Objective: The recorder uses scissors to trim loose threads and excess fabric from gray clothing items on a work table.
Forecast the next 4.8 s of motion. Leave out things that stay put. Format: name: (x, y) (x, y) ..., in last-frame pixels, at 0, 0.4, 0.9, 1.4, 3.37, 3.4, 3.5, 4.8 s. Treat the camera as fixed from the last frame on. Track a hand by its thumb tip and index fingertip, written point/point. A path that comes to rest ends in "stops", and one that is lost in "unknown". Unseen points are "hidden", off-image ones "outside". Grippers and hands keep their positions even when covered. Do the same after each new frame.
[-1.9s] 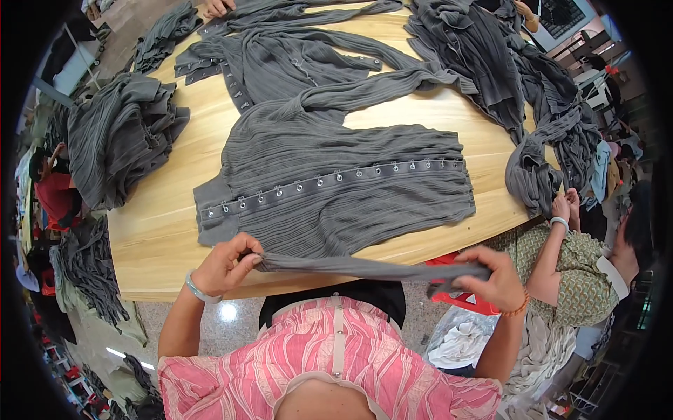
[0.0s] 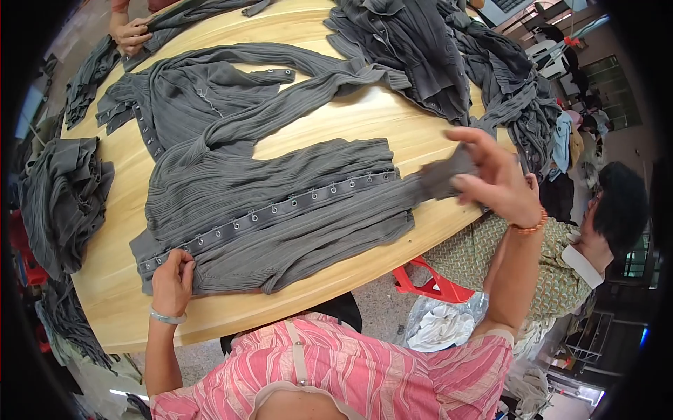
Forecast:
gray ribbed hook-front top: (273, 220) (271, 217) (272, 215) (271, 215) (260, 216) (264, 217) (266, 218) (256, 220)
left hand: (189, 263)/(186, 261) (192, 262)/(189, 260) (191, 262)/(188, 261) (189, 264)/(187, 263) (164, 206)/(157, 199) (165, 206)/(157, 198) (164, 206)/(156, 200) (153, 218)/(149, 207)
right hand: (458, 182)/(448, 134) (294, 221)/(277, 196) (319, 218)/(319, 209) (300, 234)/(300, 220) (463, 44)/(465, 27) (460, 55)/(461, 37) (452, 68)/(452, 50) (448, 78)/(447, 68)

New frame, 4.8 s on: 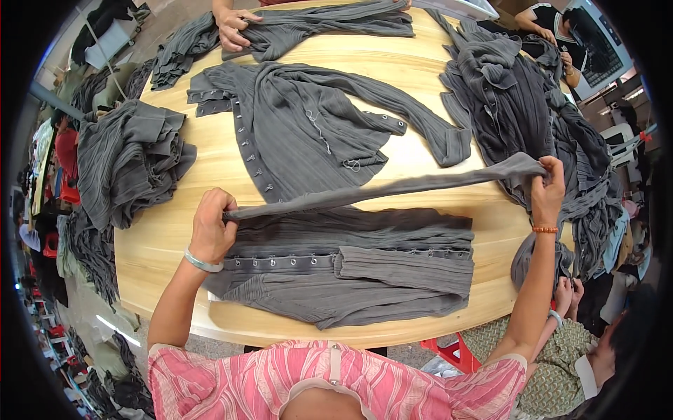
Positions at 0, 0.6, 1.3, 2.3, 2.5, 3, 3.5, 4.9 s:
gray ribbed hook-front top: (336, 262) (345, 260) (347, 261) (342, 271) (339, 271) (334, 264) (323, 261) (423, 255)
left hand: (228, 219)/(228, 209) (237, 250)/(245, 241) (232, 248)/(238, 240) (244, 260)/(244, 245) (243, 262)/(245, 246) (244, 265)/(244, 247) (229, 266)/(213, 239) (376, 296)/(390, 254)
right hand: (538, 170)/(540, 160) (537, 219)/(538, 208) (545, 249)/(542, 241) (389, 256)/(379, 263) (338, 236)/(326, 227) (452, 221)/(457, 207) (367, 263)/(368, 232) (487, 241)/(482, 224)

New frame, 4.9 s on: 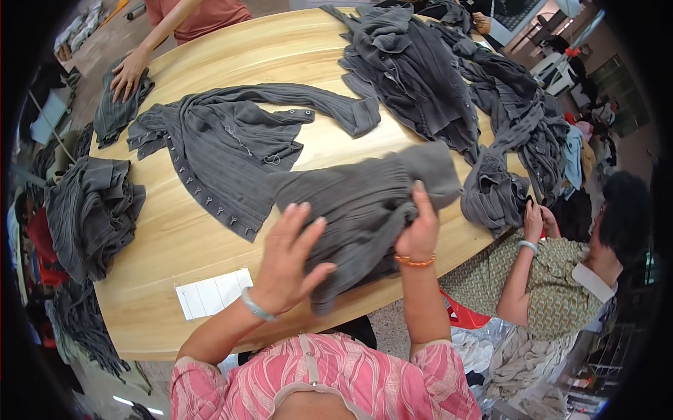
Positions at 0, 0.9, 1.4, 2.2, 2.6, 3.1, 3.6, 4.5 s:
gray ribbed hook-front top: (357, 215) (347, 236) (317, 246) (181, 211) (61, 202) (71, 212) (93, 201) (85, 203)
left hand: (327, 266)/(321, 220) (332, 284)/(332, 271) (287, 259)/(282, 242) (177, 236)/(178, 202) (62, 208)/(68, 199) (67, 279)/(65, 276) (90, 219)/(93, 207) (43, 220)/(45, 204)
right hand: (419, 185)/(410, 172) (362, 207)/(367, 188) (324, 216)/(336, 203) (191, 176)/(184, 157) (55, 184)/(54, 163) (63, 187)/(54, 166) (76, 206)/(76, 177) (82, 215)/(77, 186)

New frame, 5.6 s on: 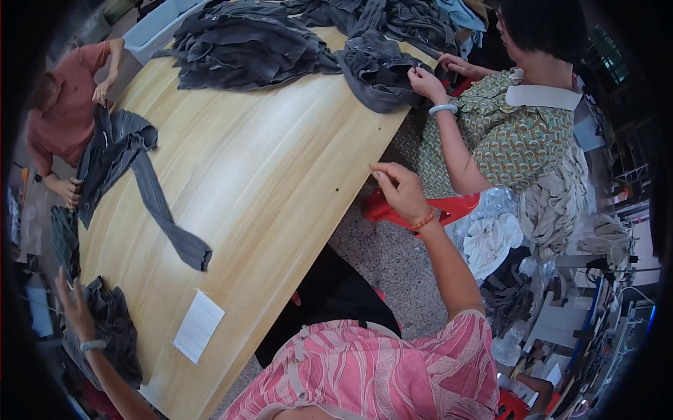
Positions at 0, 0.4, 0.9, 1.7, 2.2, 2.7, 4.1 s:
stack of folded gray tops: (107, 331) (107, 331) (107, 331) (107, 331) (107, 331) (106, 314) (106, 303)
pile of unfolded dark gray tops: (247, 50) (247, 50) (246, 50) (236, 156) (230, 163) (223, 129) (223, 129)
left hand: (78, 280)/(66, 265) (265, 124)/(265, 74) (313, 65)/(314, 54) (295, 251)/(292, 248) (217, 354)/(189, 355) (134, 369)/(131, 366) (150, 347)/(127, 342)
right hand: (378, 174)/(375, 168) (346, 151)/(347, 148) (356, 148)/(354, 141) (338, 153)/(333, 145) (275, 205)/(263, 198) (90, 333)/(82, 329) (74, 306)/(73, 307)

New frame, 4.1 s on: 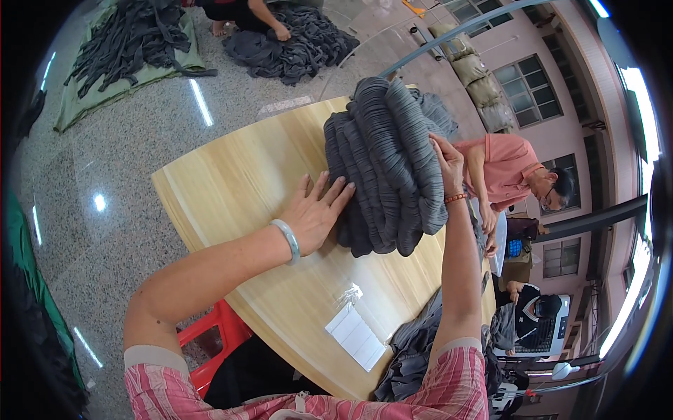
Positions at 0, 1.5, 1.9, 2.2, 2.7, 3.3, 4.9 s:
stack of folded gray tops: (384, 170) (377, 170) (400, 173) (411, 167) (436, 160) stops
left hand: (325, 215)/(350, 184) (364, 146)/(328, 142) (378, 126)/(367, 131) (393, 114)/(391, 126) (279, 101)/(278, 97) (195, 322)/(192, 319) (291, 245)/(293, 241)
right hand: (429, 142)/(424, 131) (418, 140)/(414, 130) (428, 149)/(429, 142) (441, 142)/(441, 138) (430, 246)/(432, 235) (363, 266)/(355, 245) (356, 276)/(351, 259)

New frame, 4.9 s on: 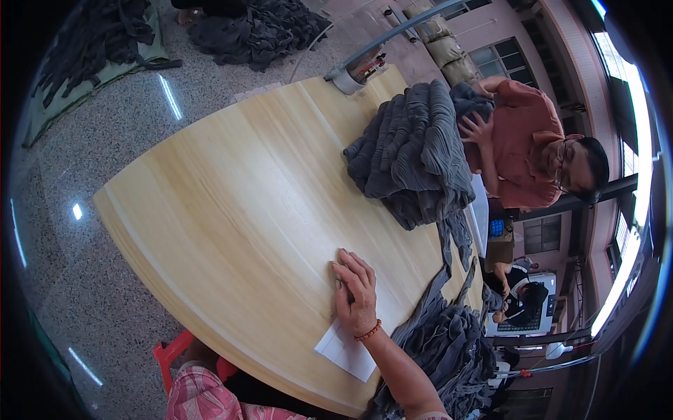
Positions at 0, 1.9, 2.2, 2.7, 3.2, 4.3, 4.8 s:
pile of unfolded dark gray tops: (447, 357) (447, 357) (447, 357) (442, 364) (410, 341) (360, 343) (360, 343)
charcoal ribbed top: hidden hidden hidden (449, 367) (423, 334) (427, 363) (421, 356)
red air blow gun with hose: hidden hidden (271, 329) (456, 394) (462, 362) (469, 364) (400, 288)
right hand: (343, 284)/(337, 266) outside outside (469, 395)/(463, 392) (468, 361)/(464, 358) (468, 367)/(467, 360) (430, 349)/(425, 330)

